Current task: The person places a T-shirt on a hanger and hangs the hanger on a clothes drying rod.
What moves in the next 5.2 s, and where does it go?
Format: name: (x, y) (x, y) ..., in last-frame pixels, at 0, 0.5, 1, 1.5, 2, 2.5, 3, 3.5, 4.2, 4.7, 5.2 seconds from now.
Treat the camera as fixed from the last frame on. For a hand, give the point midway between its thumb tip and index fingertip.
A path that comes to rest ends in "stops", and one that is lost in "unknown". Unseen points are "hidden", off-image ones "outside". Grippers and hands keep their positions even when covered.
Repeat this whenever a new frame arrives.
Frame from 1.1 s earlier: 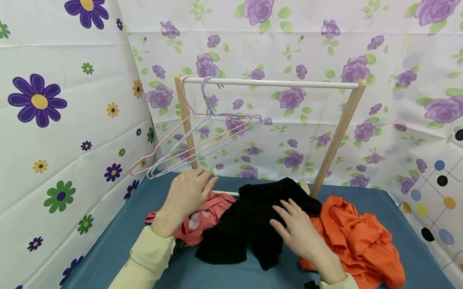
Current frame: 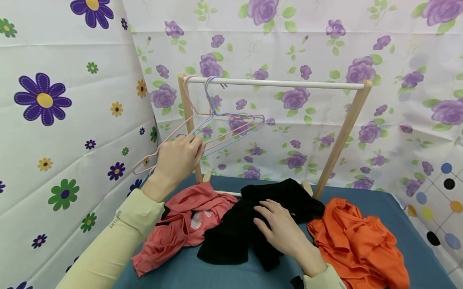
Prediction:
blue wire hanger: (213, 136) (215, 134) (212, 136) (214, 137) (212, 133) (215, 129) (214, 130) (213, 137) (209, 145) (211, 155) (215, 165)
coral pink T-shirt: (184, 223) (184, 223) (184, 223) (184, 223) (184, 223) (184, 223) (177, 223) (177, 223) (176, 230) (203, 227) (221, 224)
left hand: (200, 145) (188, 134) (185, 138) (186, 136) (185, 133) (184, 132) (182, 133) (180, 143) (176, 153) (179, 166) (182, 176)
right hand: (251, 212) (237, 211) (225, 211) (205, 215) (190, 221) (181, 230) (178, 239) (182, 235) (208, 217) (232, 197) (257, 190)

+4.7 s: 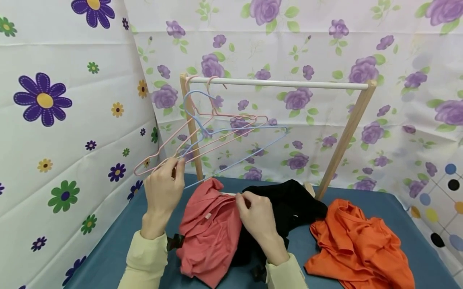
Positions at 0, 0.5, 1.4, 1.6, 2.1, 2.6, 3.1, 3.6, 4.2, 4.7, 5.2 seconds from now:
blue wire hanger: (213, 156) (217, 166) (221, 174) (221, 175) (222, 178) (222, 182) (223, 185) (224, 188) (226, 187) (232, 189) (232, 189)
coral pink T-shirt: (210, 231) (228, 229) (232, 226) (234, 226) (241, 223) (247, 222) (251, 219) (254, 218) stops
left hand: (180, 167) (184, 177) (188, 180) (189, 180) (190, 183) (191, 185) (191, 186) (191, 184) (192, 183) (198, 188) (198, 191)
right hand: (235, 199) (259, 191) (272, 190) (277, 186) (290, 180) (302, 179) (310, 178) (317, 181) (323, 184) (312, 181) (312, 178)

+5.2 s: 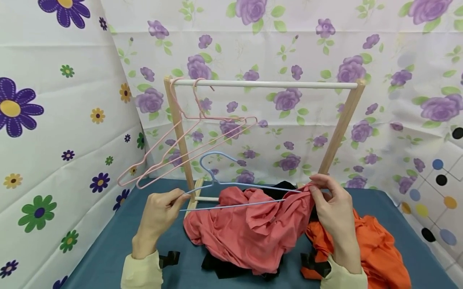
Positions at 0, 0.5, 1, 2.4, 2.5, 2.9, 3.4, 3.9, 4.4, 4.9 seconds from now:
right hand: (305, 180) (293, 184) (289, 181) (292, 193) (293, 192) (298, 192) (294, 186) (291, 194) (295, 189) (298, 184)

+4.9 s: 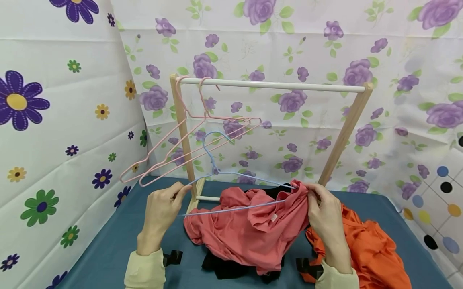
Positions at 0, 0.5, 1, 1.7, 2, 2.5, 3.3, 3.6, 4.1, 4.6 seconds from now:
blue wire hanger: (222, 192) (225, 194) (227, 194) (226, 195) (224, 195) (224, 196) (229, 196) (229, 196) (230, 196) (236, 195)
left hand: (186, 193) (190, 195) (191, 201) (191, 198) (188, 195) (188, 195) (194, 196) (194, 197) (197, 198) (200, 200)
right hand: (301, 186) (304, 184) (306, 184) (302, 189) (294, 195) (292, 196) (283, 196) (280, 191) (283, 192) (272, 189)

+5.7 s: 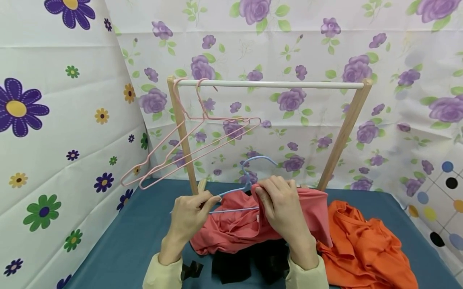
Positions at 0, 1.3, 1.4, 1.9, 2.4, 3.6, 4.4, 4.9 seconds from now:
blue wire hanger: (250, 198) (270, 200) (273, 199) (288, 193) (296, 193) (296, 197) (289, 195) (283, 196)
coral pink T-shirt: (253, 221) (257, 221) (257, 221) (266, 221) (265, 223) (260, 221) (262, 222) (263, 225)
left hand: (213, 204) (228, 199) (228, 205) (252, 228) (236, 219) (207, 205) (219, 191) (224, 201)
right hand: (251, 189) (266, 194) (270, 193) (294, 188) (303, 190) (296, 192) (290, 194) (282, 194)

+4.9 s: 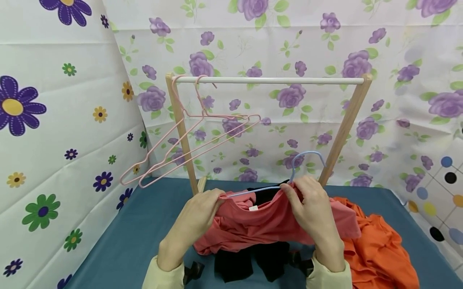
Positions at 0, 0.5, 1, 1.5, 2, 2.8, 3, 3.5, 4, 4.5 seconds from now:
blue wire hanger: (284, 193) (268, 195) (262, 197) (261, 197) (254, 193) (257, 190) (259, 187) (260, 183) (257, 179) (257, 179)
coral pink T-shirt: (264, 222) (261, 226) (257, 224) (256, 223) (256, 225) (256, 222) (257, 219) (257, 217) stops
left hand: (224, 199) (229, 203) (242, 198) (242, 196) (233, 191) (221, 187) (217, 185) (211, 188) stops
right hand: (282, 191) (269, 194) (259, 194) (259, 193) (274, 190) (289, 189) (292, 188) (295, 187) (297, 185) (300, 186)

